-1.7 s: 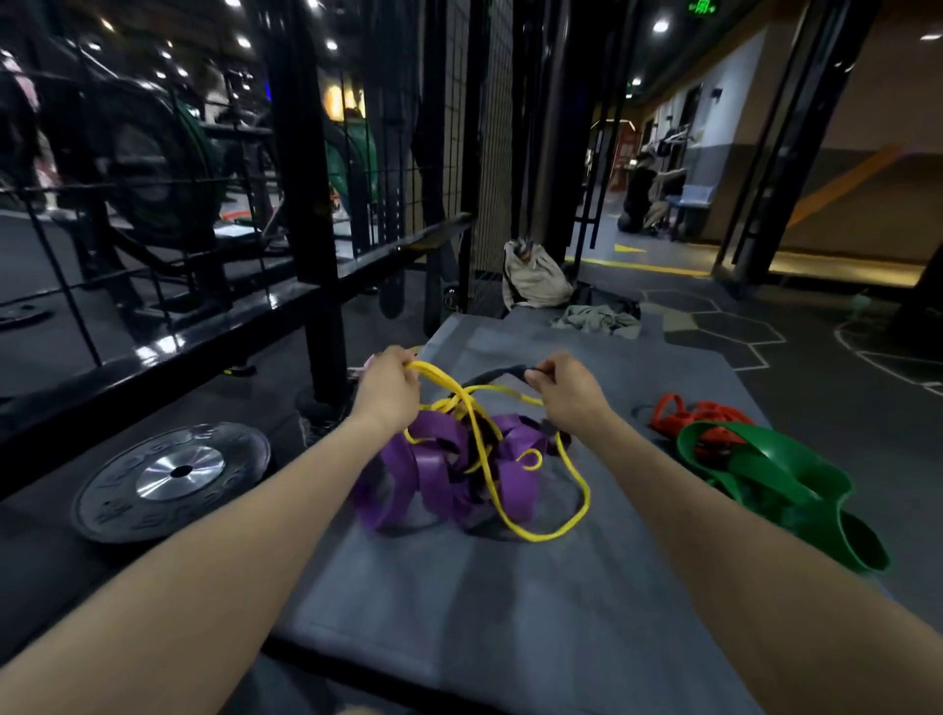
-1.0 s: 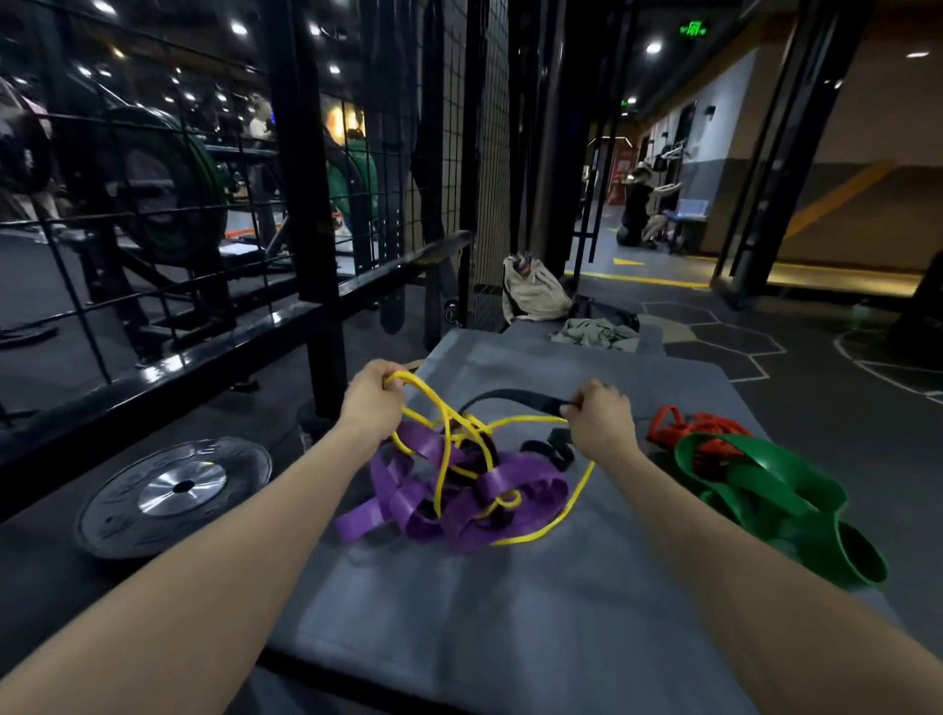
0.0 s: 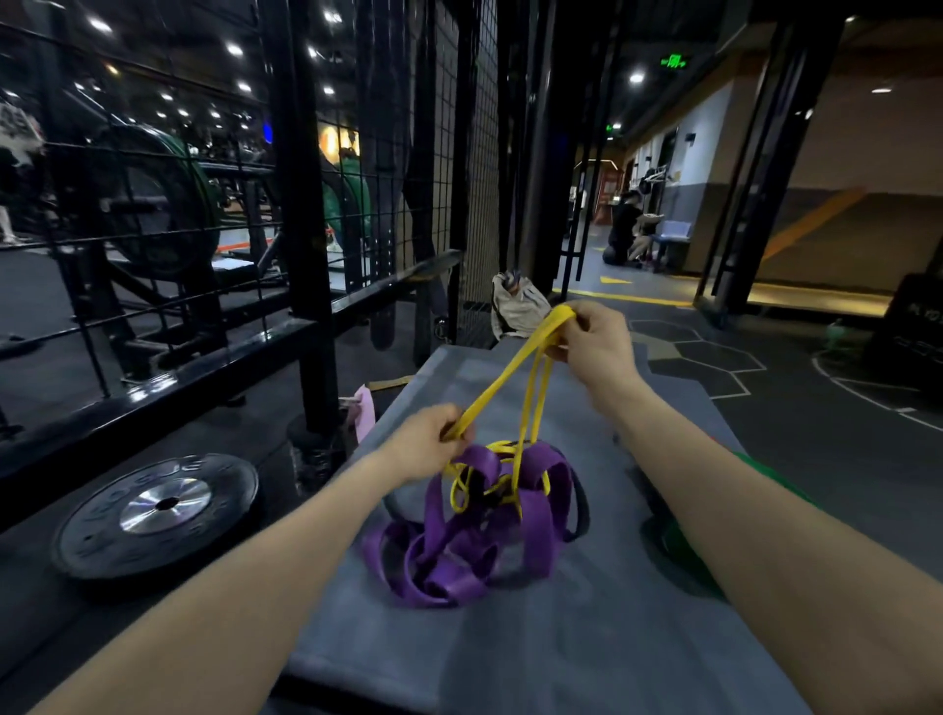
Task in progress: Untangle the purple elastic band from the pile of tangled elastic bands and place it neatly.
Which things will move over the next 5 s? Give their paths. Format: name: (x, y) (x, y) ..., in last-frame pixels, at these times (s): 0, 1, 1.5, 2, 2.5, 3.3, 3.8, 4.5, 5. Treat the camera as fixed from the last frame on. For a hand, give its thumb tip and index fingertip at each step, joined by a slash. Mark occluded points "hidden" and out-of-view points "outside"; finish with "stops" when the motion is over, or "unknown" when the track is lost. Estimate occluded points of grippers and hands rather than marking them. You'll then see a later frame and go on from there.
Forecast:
purple elastic band: (471, 531) (479, 514) (472, 495) (483, 504) (455, 511) (482, 460) (455, 475) (492, 453) (519, 407)
yellow elastic band: (516, 405) (434, 438) (453, 441) (466, 538) stops
left hand: (461, 441)/(470, 440) (424, 337)/(444, 347) (409, 400)/(410, 410) (484, 429)/(479, 402) (387, 297)/(398, 309) (507, 385)/(487, 371) (472, 311)/(476, 314) (537, 380)/(529, 369) (473, 449)/(469, 436)
right hand: (564, 316)/(546, 324) (439, 411)/(462, 427) (527, 315)/(529, 330) (509, 368)/(511, 361) (529, 453)/(537, 454) (542, 274)/(545, 286) (465, 418)/(468, 392) (499, 291)/(511, 311) (632, 312)/(629, 332)

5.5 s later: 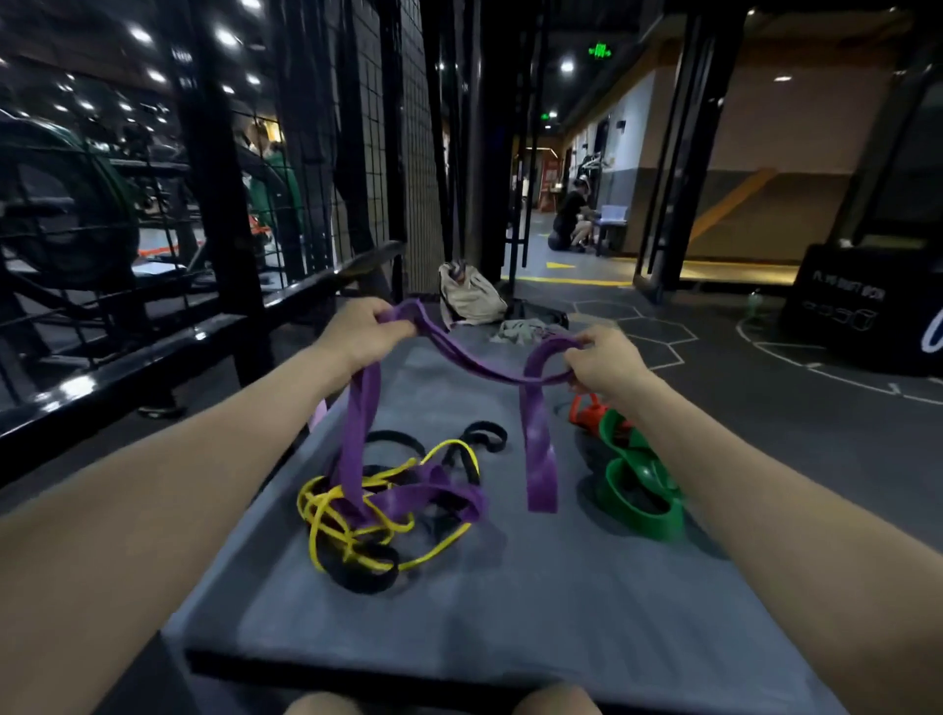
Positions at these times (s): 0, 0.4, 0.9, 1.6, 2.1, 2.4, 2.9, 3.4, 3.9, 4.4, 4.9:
purple elastic band: (449, 361) (511, 486) (525, 500) (545, 532) (551, 532) (546, 520) (543, 515) (550, 522) (554, 524) (559, 523) (553, 512)
yellow elastic band: (368, 513) (368, 513) (368, 513) (368, 513) (400, 527) (396, 509) (375, 495) (405, 536) (395, 505) (360, 506) (414, 497)
black elastic band: (398, 501) (398, 501) (398, 501) (398, 501) (398, 501) (398, 501) (398, 501) (392, 492) (397, 470) (386, 480) (386, 480)
left hand: (419, 327)/(404, 332) (507, 443)/(507, 428) (520, 504)/(513, 443) (500, 481)/(498, 477) (446, 527)/(433, 485) (417, 460)/(415, 467) (347, 430)/(343, 430) (425, 500)/(434, 489) (338, 388)/(339, 401) (478, 518)/(444, 487) (467, 404)/(479, 424)
right hand: (574, 357)/(562, 354) (587, 455)/(591, 447) (536, 427)/(532, 435) (529, 480)/(513, 403) (528, 479)/(532, 468) (497, 485)/(523, 471) (517, 446)/(538, 458) (531, 459)/(535, 459) (571, 455)/(579, 460) (554, 449)/(564, 459) (537, 446)/(543, 443)

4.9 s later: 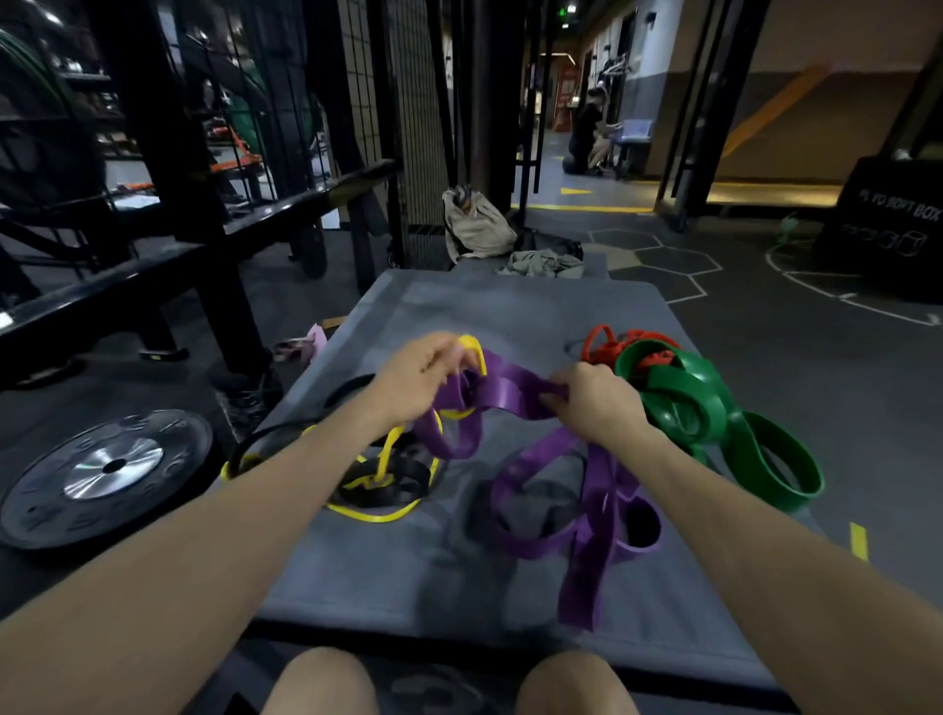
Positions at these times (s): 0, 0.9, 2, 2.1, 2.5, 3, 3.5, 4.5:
purple elastic band: (560, 464) (567, 498) (538, 487) (538, 485) (541, 493) (541, 479) (542, 490) (545, 495)
yellow elastic band: (390, 457) (357, 485) (375, 498) (375, 498) (370, 490) (374, 489) (375, 487) (362, 495)
left hand: (460, 343)/(474, 366) (375, 456)/(394, 459) (424, 399)/(435, 416) (424, 401)/(435, 417) (453, 396)/(448, 421) (458, 448)/(466, 428) (437, 443)/(438, 432) (351, 425)/(351, 435)
right hand: (543, 391)/(550, 386) (552, 434)/(552, 417) (494, 404)/(479, 394) (493, 399)/(477, 383) (481, 429)/(463, 414) (450, 398)/(457, 394) (493, 386)/(507, 414) (559, 390)/(577, 413)

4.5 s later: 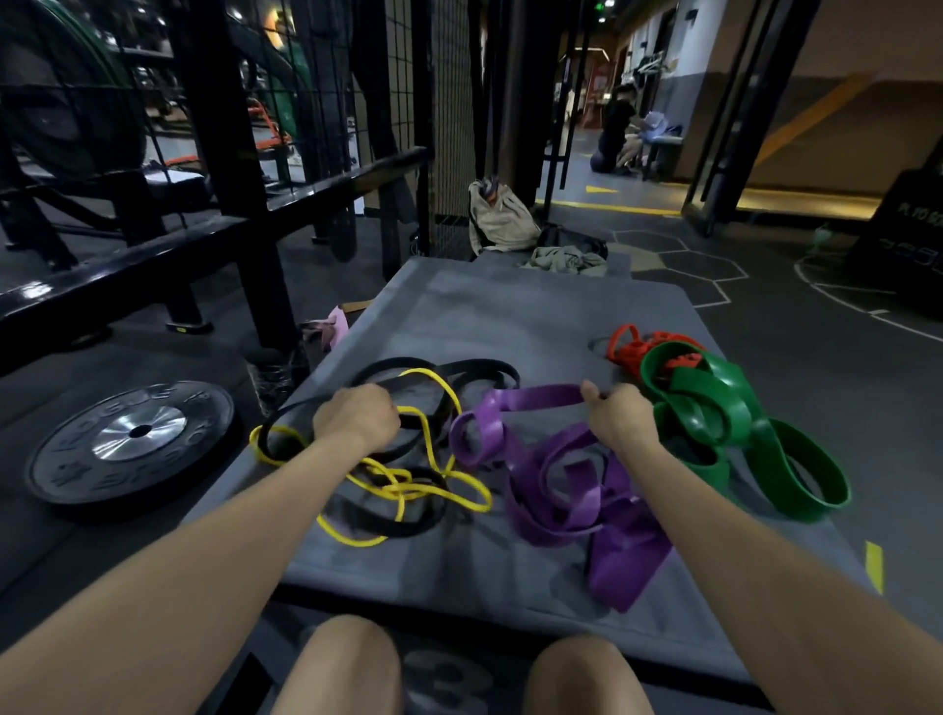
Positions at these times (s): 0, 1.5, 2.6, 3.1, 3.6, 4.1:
purple elastic band: (567, 486) (597, 472) (535, 311) (533, 328) stops
yellow elastic band: (390, 472) (498, 350) stops
left hand: (382, 404)/(379, 414) (566, 452)/(571, 437) (519, 303)/(514, 282) (528, 352)/(514, 337) (516, 360)/(503, 358) (482, 337)/(479, 325)
right hand: (588, 384)/(604, 408) (622, 461)/(623, 470) (564, 286)/(574, 289) (564, 304)/(574, 312) (570, 321)/(572, 328) (583, 336)/(576, 312)

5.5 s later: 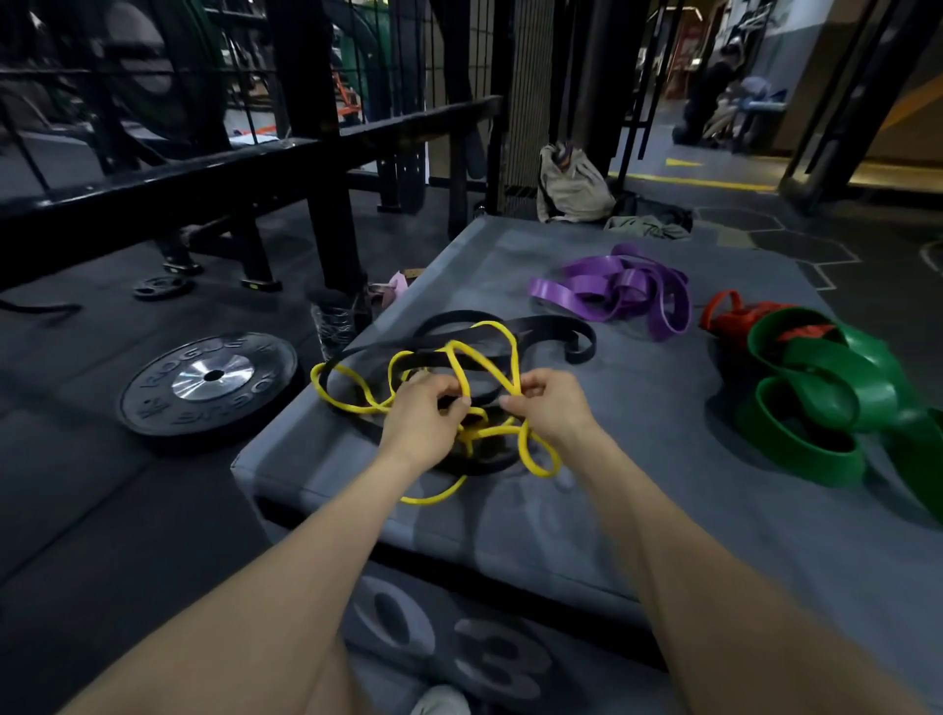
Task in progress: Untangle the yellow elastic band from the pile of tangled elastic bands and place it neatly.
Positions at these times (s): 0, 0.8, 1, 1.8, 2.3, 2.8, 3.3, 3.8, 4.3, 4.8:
yellow elastic band: (464, 398) (504, 408) (508, 397) (500, 333) (569, 373) (528, 360) (493, 259) (543, 220) (402, 184) (354, 206)
black elastic band: (457, 369) (457, 369) (457, 369) (457, 369) (457, 369) (457, 369) (511, 363) (533, 346) (494, 288) (536, 311)
left hand: (465, 394)/(464, 391) (510, 451)/(500, 419) (502, 404)/(488, 418) (462, 266)/(472, 273) (569, 368)/(536, 312) (521, 251)/(541, 280) (476, 169)/(488, 182) (574, 192)/(580, 209) (421, 113)/(434, 155) (375, 133)/(388, 169)
right hand: (500, 406)/(512, 401) (609, 364)/(604, 390) (596, 368)/(594, 400) (543, 346)/(541, 351) (570, 345)/(568, 356) (519, 387)/(517, 371) (579, 174)/(599, 203) (607, 107)/(591, 95) (519, 158)/(521, 183) (629, 240)/(639, 266)

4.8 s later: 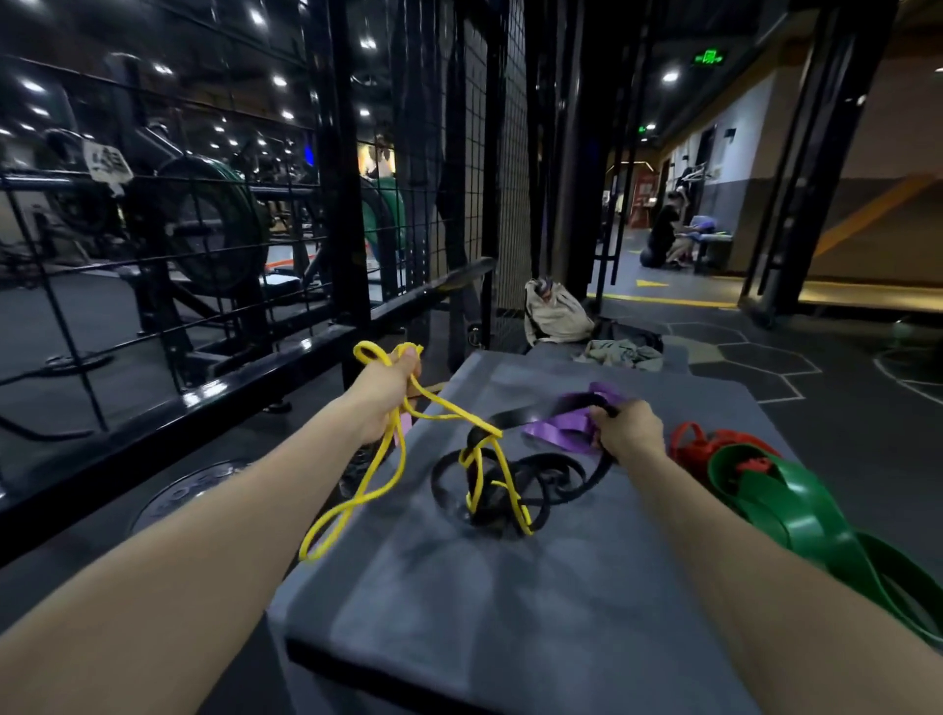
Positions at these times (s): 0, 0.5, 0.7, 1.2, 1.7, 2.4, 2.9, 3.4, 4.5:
yellow elastic band: (405, 427) (475, 407) (476, 371) (438, 415) (453, 433) (492, 477) (485, 396) (497, 442) (438, 506)
black elastic band: (528, 457) (531, 523) (526, 486) (559, 496) (570, 507) (578, 539) (560, 504) (561, 499) (524, 578)
left hand: (407, 347)/(417, 375) (463, 309)/(480, 327) (446, 264)/(462, 286) (445, 343)/(457, 359) (424, 354)/(428, 376) (499, 393)/(505, 404) (448, 321)/(459, 331) (524, 412)/(533, 401) (424, 454)/(435, 467)
right hand: (593, 408)/(604, 425) (477, 456)/(483, 438) (490, 413)/(496, 399) (565, 407)/(572, 403) (617, 436)/(607, 439) (569, 486)/(558, 448) (533, 426)/(546, 434) (536, 380)/(550, 389) (515, 489)/(501, 486)

